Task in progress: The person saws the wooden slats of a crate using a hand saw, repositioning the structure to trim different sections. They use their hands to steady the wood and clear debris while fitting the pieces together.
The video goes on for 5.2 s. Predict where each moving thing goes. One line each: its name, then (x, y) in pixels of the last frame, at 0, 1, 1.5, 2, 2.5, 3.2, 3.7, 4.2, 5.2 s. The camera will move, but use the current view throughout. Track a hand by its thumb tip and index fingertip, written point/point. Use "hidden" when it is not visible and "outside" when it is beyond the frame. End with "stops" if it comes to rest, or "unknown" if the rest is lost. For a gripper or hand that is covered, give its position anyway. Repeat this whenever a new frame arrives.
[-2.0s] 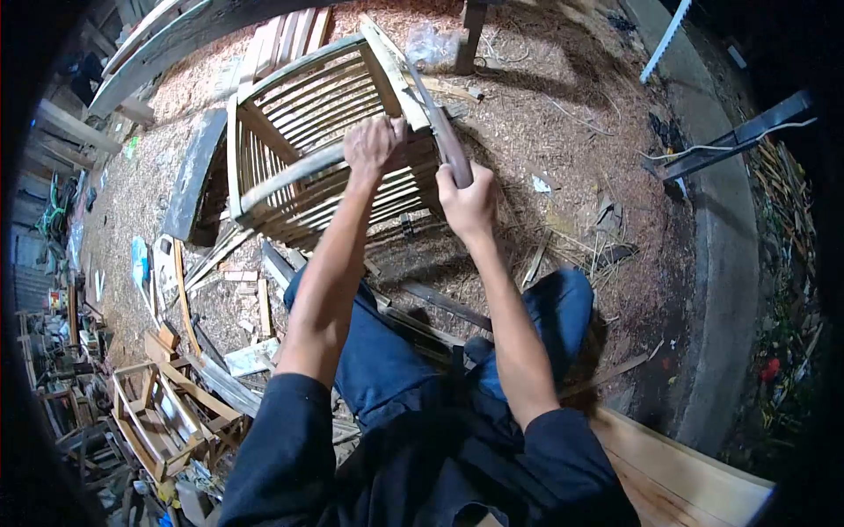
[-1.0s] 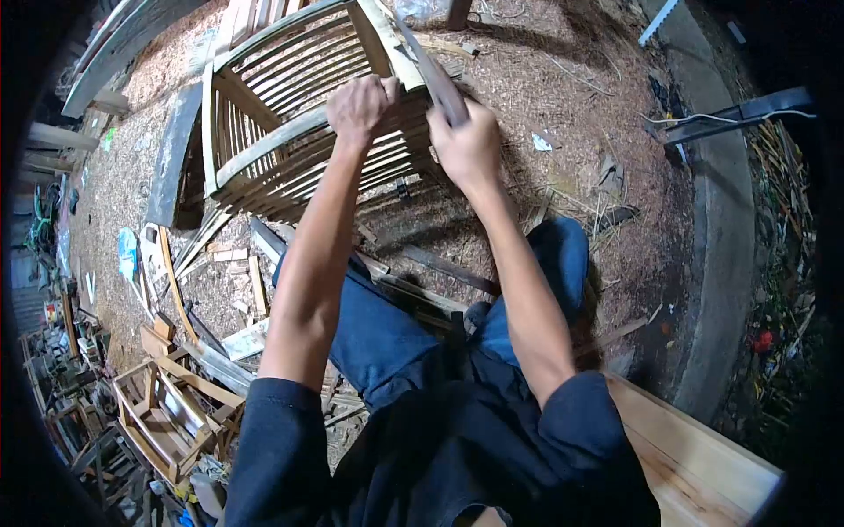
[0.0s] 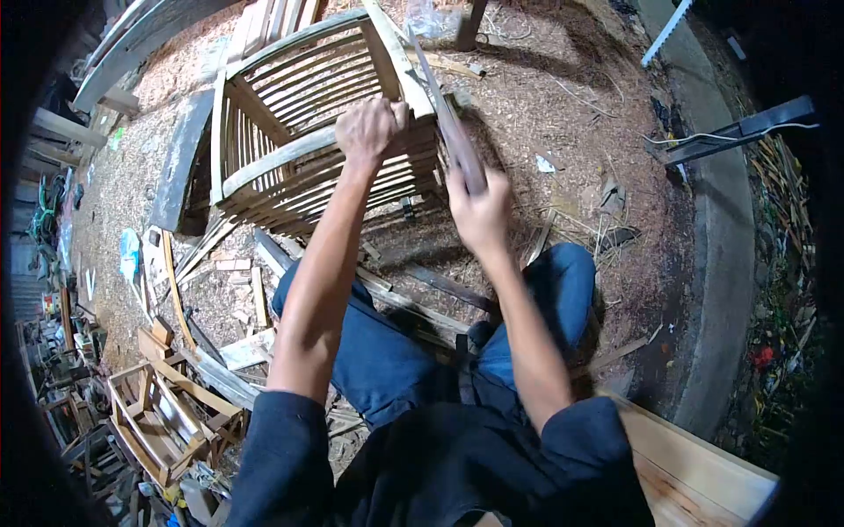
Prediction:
slatted wooden crate: (327, 125) (313, 71) (310, 59) stops
hand saw with brown wooden handle: (446, 119) (437, 38) (451, 38) (429, 5) (453, 34) (434, 36) (436, 37) (420, 30) outside
left hand: (397, 100)/(381, 120) (367, 60)/(355, 73) (383, 66)/(373, 60) (382, 64)/(363, 54) (383, 73)/(369, 57) (377, 75)/(362, 57) (379, 73)/(366, 56) (375, 73)/(363, 63) (374, 69)/(362, 67)
right hand: (451, 171)/(458, 189) (447, 71)/(456, 102) (474, 58)/(486, 92) (443, 12)/(458, 38) (465, 40)/(478, 66) (443, 49)/(453, 67) (441, 44)/(462, 69) (417, 43)/(427, 59) outside

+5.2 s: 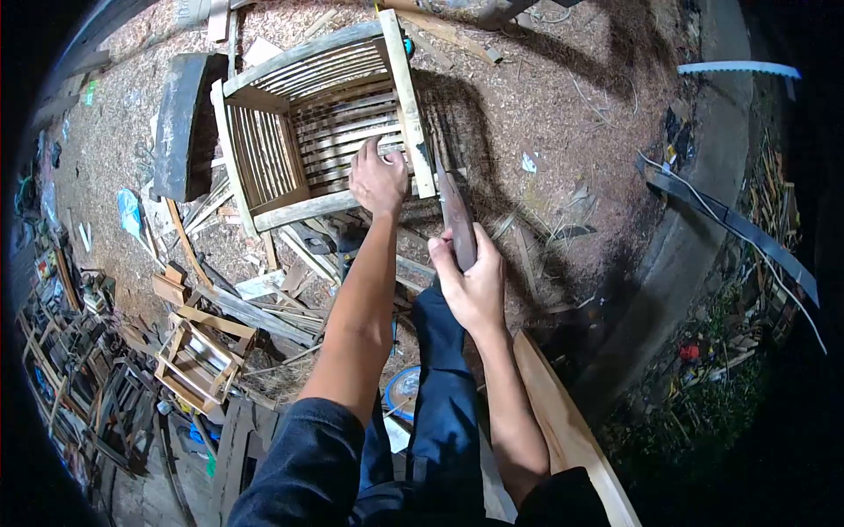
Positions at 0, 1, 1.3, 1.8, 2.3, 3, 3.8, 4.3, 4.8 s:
slatted wooden crate: (324, 132) (323, 135) (326, 136) (327, 119) (340, 113) (333, 121) (329, 133) stops
hand saw with brown wooden handle: (446, 184) (459, 217) (487, 120) (462, 124) (479, 112) (482, 113) (449, 191) (439, 195) (439, 173)
left hand: (388, 155)/(375, 139) (385, 156)/(375, 145) (387, 155)/(376, 145) (389, 154)/(384, 144) (409, 150)/(405, 145) (391, 155)/(389, 155) (389, 149)/(381, 150) (391, 148)/(377, 141) (387, 152)/(372, 142)
right hand: (438, 237)/(449, 249) (464, 272)/(465, 276) (467, 152)/(479, 160) (454, 122)/(463, 140) (472, 119)/(476, 139) (467, 134)/(470, 148) (445, 254)/(454, 257) (427, 250)/(435, 256) (432, 215)/(440, 226)

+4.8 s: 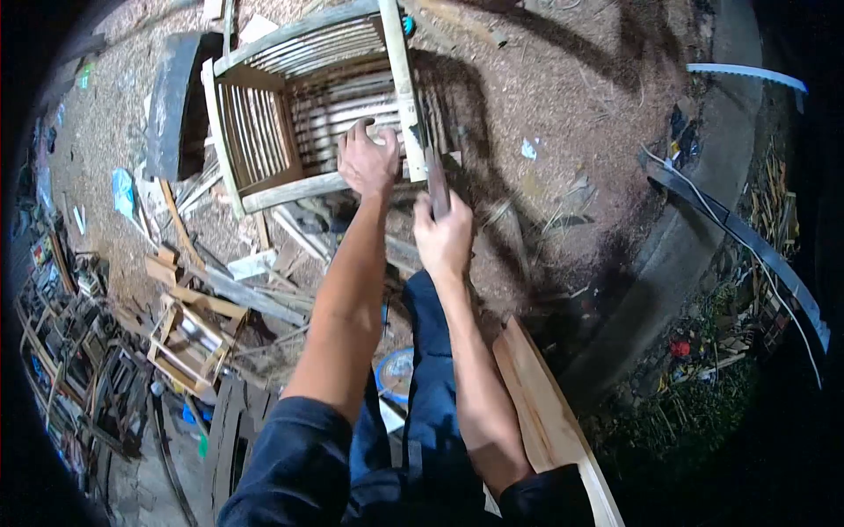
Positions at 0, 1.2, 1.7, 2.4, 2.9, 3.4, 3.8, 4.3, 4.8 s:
slatted wooden crate: (314, 112) (323, 113) (321, 115) (318, 114) (322, 108) (315, 112) (302, 114) (270, 114) (278, 118)
hand saw with brown wooden handle: (433, 158) (446, 229) (438, 177) (441, 197) (457, 169) (443, 192) (448, 201) (324, 18) (280, 5)
left hand: (380, 133)/(365, 123) (382, 135)/(366, 122) (388, 138)/(371, 124) (385, 144)/(365, 123) (403, 133)/(378, 114) (387, 139)/(362, 118) (371, 163)/(360, 140) (320, 193)/(297, 181) (319, 173)/(289, 189)
right hand: (423, 202)/(431, 213) (435, 301)/(441, 295) (418, 241)/(427, 251) (428, 263)/(436, 269) (446, 244)/(456, 257) (438, 246)/(448, 251) (434, 289)/(448, 300) (386, 77)/(367, 65) (333, 11)/(323, 11)

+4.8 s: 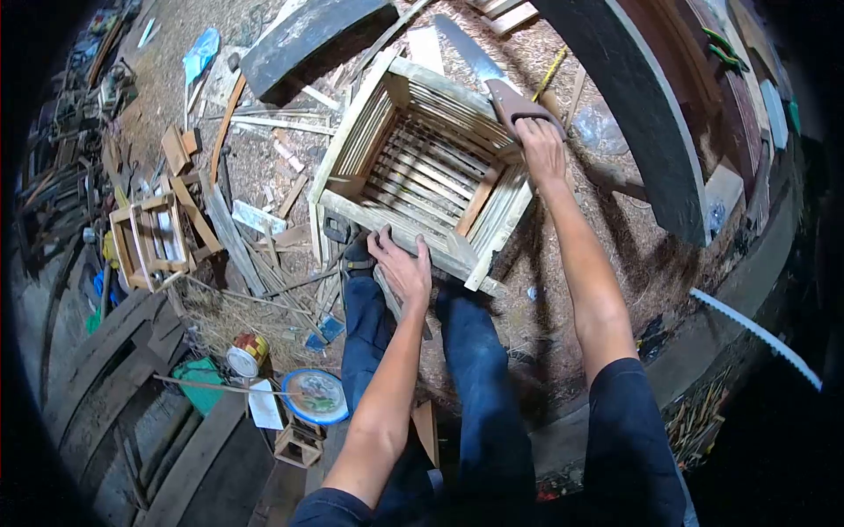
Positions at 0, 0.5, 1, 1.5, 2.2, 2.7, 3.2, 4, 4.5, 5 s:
slatted wooden crate: (425, 171) (424, 175) (442, 189) (480, 219) (442, 200) (439, 206) (469, 213) (493, 233) (476, 225) (480, 226)
hand saw with brown wooden handle: (498, 86) (499, 83) (555, 173) (532, 283) (548, 153) (530, 108) (604, 186) (590, 281) (566, 136) (572, 155)
left hand: (420, 238)/(387, 228) (399, 235)/(348, 228) (364, 194)/(340, 147) (423, 156)/(443, 117) (369, 234)/(350, 207) (383, 247)/(349, 237) (370, 192)/(349, 167) (433, 182)/(442, 148) (444, 269)/(395, 258) (426, 268)/(388, 241)
right hand: (526, 132)/(520, 125) (510, 136)/(514, 125) (529, 238)/(543, 232) (471, 296)/(489, 308) (541, 220)/(542, 219) (527, 164)/(536, 152) (564, 224)/(580, 221) (544, 299)/(558, 304) (543, 194)/(557, 185) (546, 199)/(559, 194)

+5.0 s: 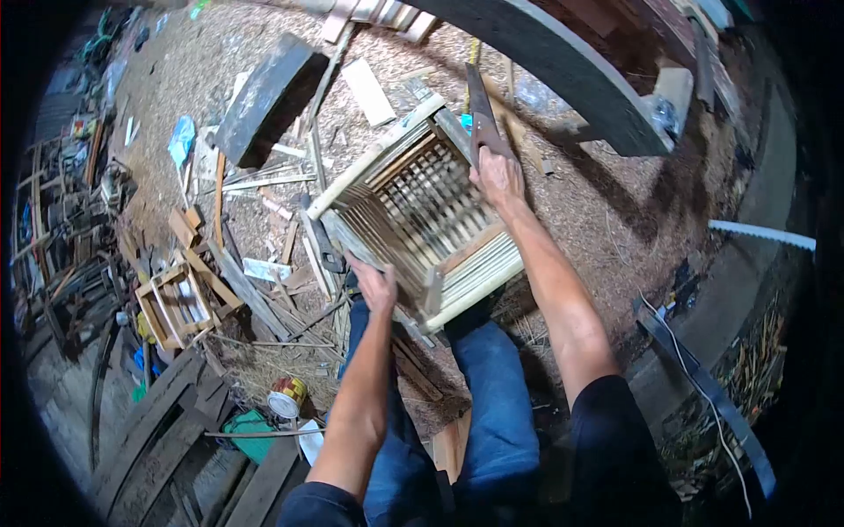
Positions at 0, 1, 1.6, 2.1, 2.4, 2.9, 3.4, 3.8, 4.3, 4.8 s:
slatted wooden crate: (419, 213) (392, 199) (396, 197) (397, 195) (395, 195) (390, 198) (394, 198) stops
hand saw with brown wooden handle: (483, 119) (486, 247) (531, 236) (537, 244) (528, 242) (508, 211) (513, 213) (529, 228) (524, 220) (503, 187)
left hand: (387, 266)/(345, 250) (346, 169)/(347, 144) (425, 208)/(412, 210) (430, 204)/(422, 208) (429, 207)/(423, 209) (437, 194)/(417, 197) (435, 200)/(415, 201) (437, 199)/(417, 201) (437, 202)/(419, 201) (442, 200)/(424, 200)
right hand: (474, 169)/(485, 159) (468, 258)/(479, 271) (545, 285)/(550, 287) (555, 294)/(558, 300) (541, 289)/(545, 295) (521, 251)/(528, 263) (534, 253)/(539, 267) (549, 266)/(552, 275) (538, 262)/(540, 265) (514, 216)/(519, 229)

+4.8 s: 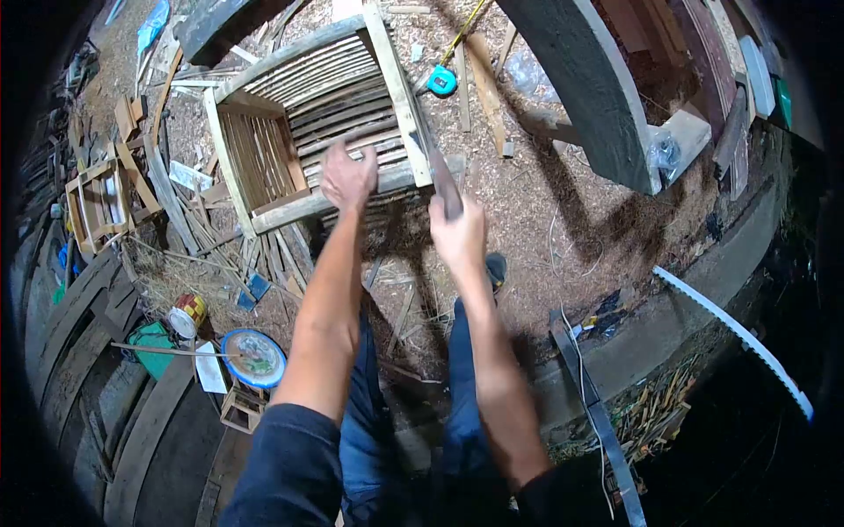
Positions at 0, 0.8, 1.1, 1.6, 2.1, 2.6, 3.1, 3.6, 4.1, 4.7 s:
hand saw with brown wooden handle: (437, 158) (459, 242) (454, 227) (436, 153) (457, 239) (439, 152) (454, 258) (433, 168) (450, 265) (439, 232)
right hand: (437, 197)/(439, 213) (456, 282)/(458, 266) (459, 286)/(460, 276) (432, 209)/(433, 218) (461, 298)/(461, 290) (433, 197)/(434, 204) (454, 317)/(454, 319) (434, 219)/(432, 234) (450, 310)/(445, 310) (441, 291)/(443, 279)

